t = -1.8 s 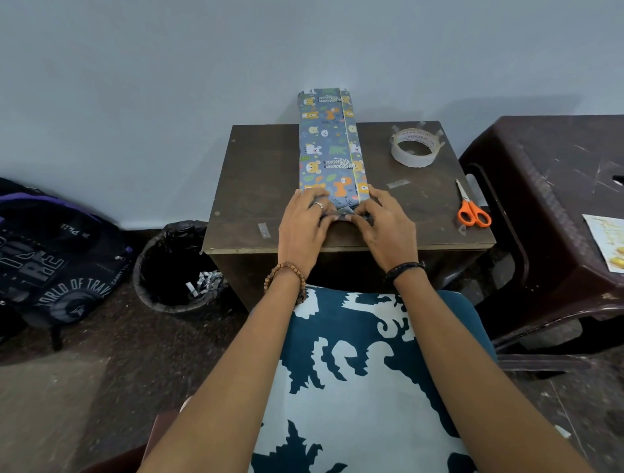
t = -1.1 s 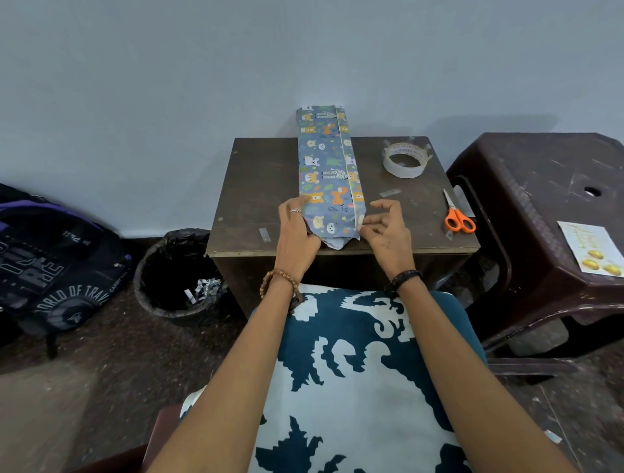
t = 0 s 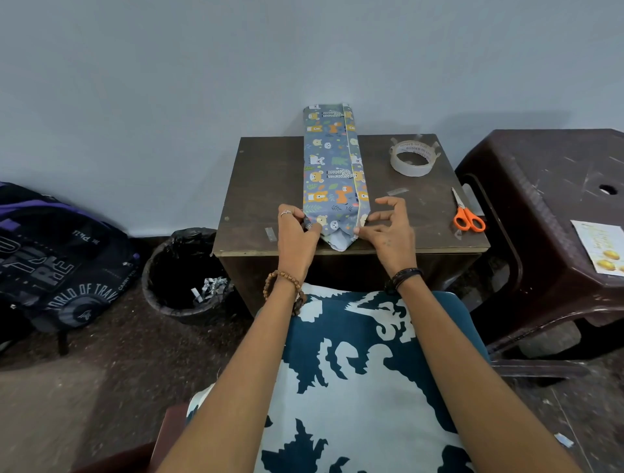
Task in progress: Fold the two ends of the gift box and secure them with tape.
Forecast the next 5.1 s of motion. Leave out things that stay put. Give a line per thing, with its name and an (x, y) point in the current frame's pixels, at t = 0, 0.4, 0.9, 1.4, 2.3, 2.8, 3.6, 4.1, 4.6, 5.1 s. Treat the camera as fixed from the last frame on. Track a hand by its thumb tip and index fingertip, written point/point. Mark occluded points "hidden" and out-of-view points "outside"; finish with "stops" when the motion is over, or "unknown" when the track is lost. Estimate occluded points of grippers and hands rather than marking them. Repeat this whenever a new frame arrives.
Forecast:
left hand: (315, 224)/(304, 216) (317, 219)/(309, 193) (318, 217)/(316, 197) (320, 240)/(325, 229) (328, 224)/(325, 224) (325, 209)/(323, 213) (336, 227)/(337, 193) (329, 214)/(336, 194) (326, 214)/(322, 214) (327, 212)/(328, 221)
right hand: (352, 228)/(376, 202) (354, 224)/(368, 194) (358, 219)/(367, 207) (358, 217)/(368, 204) (363, 227)/(358, 222) (357, 213)/(361, 215) (354, 214)/(354, 197) (348, 213)/(356, 199) (347, 216)/(354, 211) (345, 215)/(349, 223)

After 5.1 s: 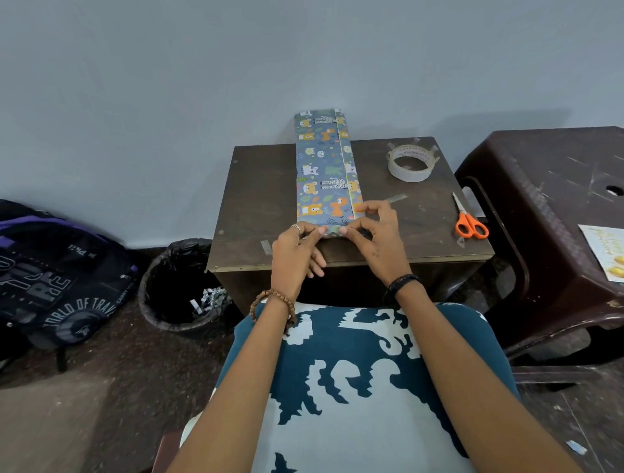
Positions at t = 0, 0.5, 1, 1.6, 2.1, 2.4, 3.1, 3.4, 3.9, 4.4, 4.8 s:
roll of clear tape: (410, 163) (410, 163) (410, 163) (410, 163) (410, 163) (410, 163) (410, 163) (410, 163) (410, 163) (409, 159) (405, 186)
left hand: (323, 224)/(325, 234) (325, 227)/(324, 239) (330, 234)/(324, 227) (321, 235)/(312, 236) (322, 229)/(317, 231) (322, 226)/(322, 224) (335, 223)/(339, 205) stops
right hand: (342, 227)/(347, 234) (335, 232)/(338, 224) (337, 230)/(339, 234) (339, 229)/(348, 232) (343, 224)/(350, 227) (341, 223)/(357, 197) (356, 223)/(350, 199) (357, 236)/(351, 203) (355, 213)/(350, 202) (404, 170)/(410, 155) (417, 198)/(409, 194)

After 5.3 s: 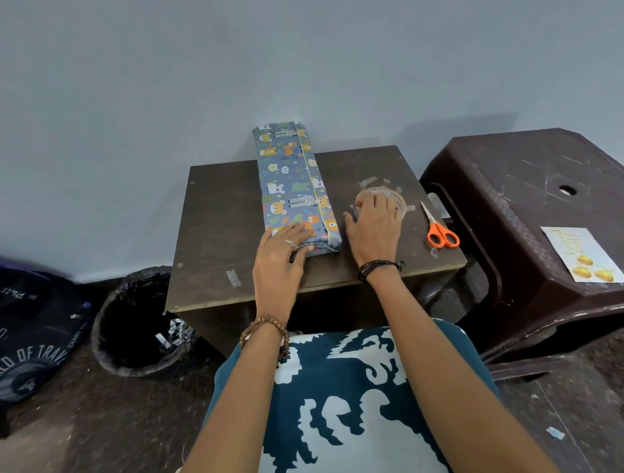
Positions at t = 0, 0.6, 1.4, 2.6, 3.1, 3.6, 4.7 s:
right hand: (348, 209)/(361, 199) (369, 221)/(361, 216) (364, 230)/(363, 224) (326, 251)/(327, 245) (328, 245)/(330, 240) (329, 240)/(330, 236) (334, 225)/(337, 207)

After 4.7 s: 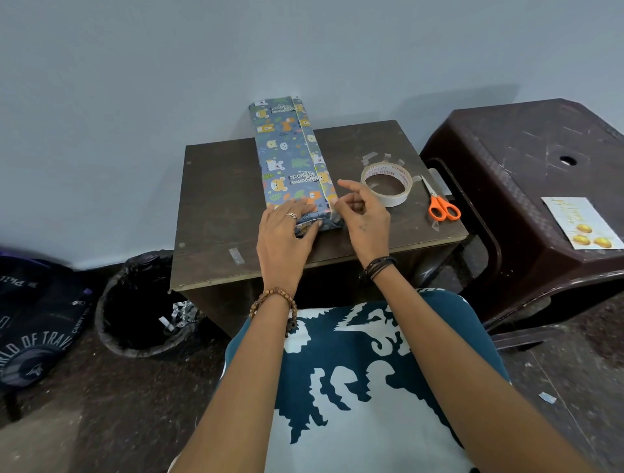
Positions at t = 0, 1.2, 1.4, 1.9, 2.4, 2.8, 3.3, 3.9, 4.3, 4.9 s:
left hand: (318, 222)/(311, 205) (316, 224)/(309, 202) (316, 225)/(309, 201) (316, 225)/(309, 201) (314, 224)/(303, 194) (305, 227)/(290, 197) (289, 231)/(279, 211) (288, 230)/(279, 208) (286, 230)/(280, 209) (290, 223)/(280, 212)
right hand: (336, 200)/(339, 182) (377, 185)/(374, 184) (377, 184)/(375, 183) (367, 199)/(371, 190) (371, 203)/(373, 204) (371, 213)/(371, 214) (366, 209)/(367, 212) (303, 222)/(302, 223) (295, 217)/(295, 218) (289, 215)/(286, 175)

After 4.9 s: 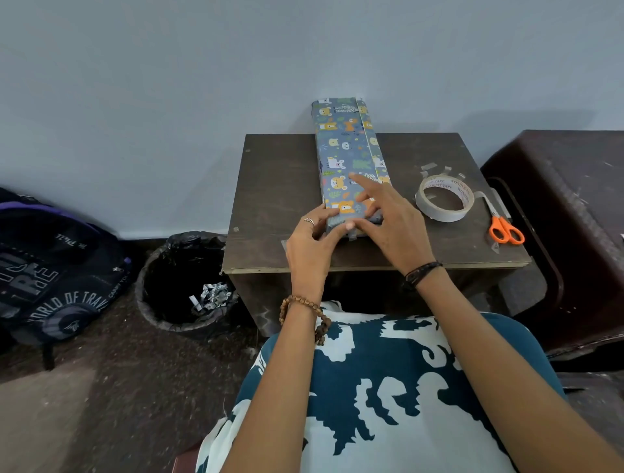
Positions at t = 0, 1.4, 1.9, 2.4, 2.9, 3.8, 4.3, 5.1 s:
gift box in blue patterned wrapping paper: (351, 163) (353, 167) (387, 130) (460, 162) (394, 168) (352, 195) (355, 198) (349, 195)
left hand: (348, 223)/(338, 211) (338, 168)/(322, 180) (358, 161)/(352, 156) (386, 154)/(379, 112) (406, 184)/(324, 176) (321, 203)/(319, 189) (330, 274)/(336, 239) (320, 263)/(338, 264)
right hand: (347, 215)/(352, 175) (381, 187)/(381, 194) (436, 166)/(445, 155) (535, 161)/(530, 168) (439, 214)/(432, 213) (413, 235)/(397, 234) (417, 253)/(400, 233) (403, 251)/(396, 253)

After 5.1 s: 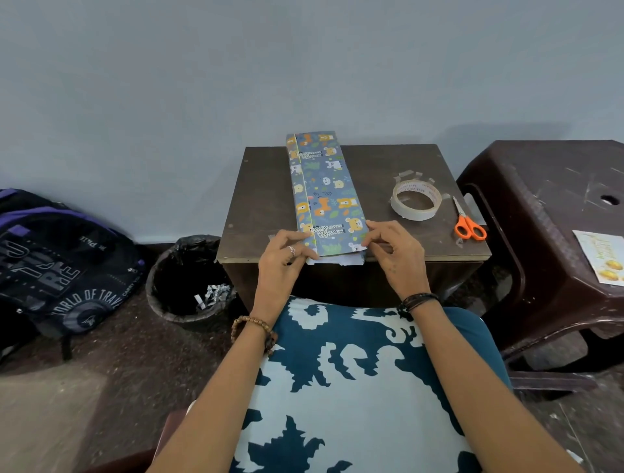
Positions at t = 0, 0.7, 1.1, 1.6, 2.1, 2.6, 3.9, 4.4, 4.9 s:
gift box in blue patterned wrapping paper: (325, 194) (324, 184) (325, 181) (324, 179) (324, 178) (333, 174) stops
left hand: (300, 253)/(315, 253) (304, 251)/(312, 238) (315, 238)/(299, 216) (331, 238)/(293, 210) (329, 238)/(297, 210) (327, 232)/(302, 191) (329, 222)/(329, 212) (329, 225)/(336, 220) (328, 224)/(334, 218)
right hand: (373, 243)/(366, 244) (362, 248)/(356, 233) (352, 241)/(364, 230) (336, 233)/(350, 205) (338, 229)/(350, 206) (374, 241)/(373, 196) (367, 218)/(375, 202) (370, 217)/(376, 205) (366, 214)/(370, 210)

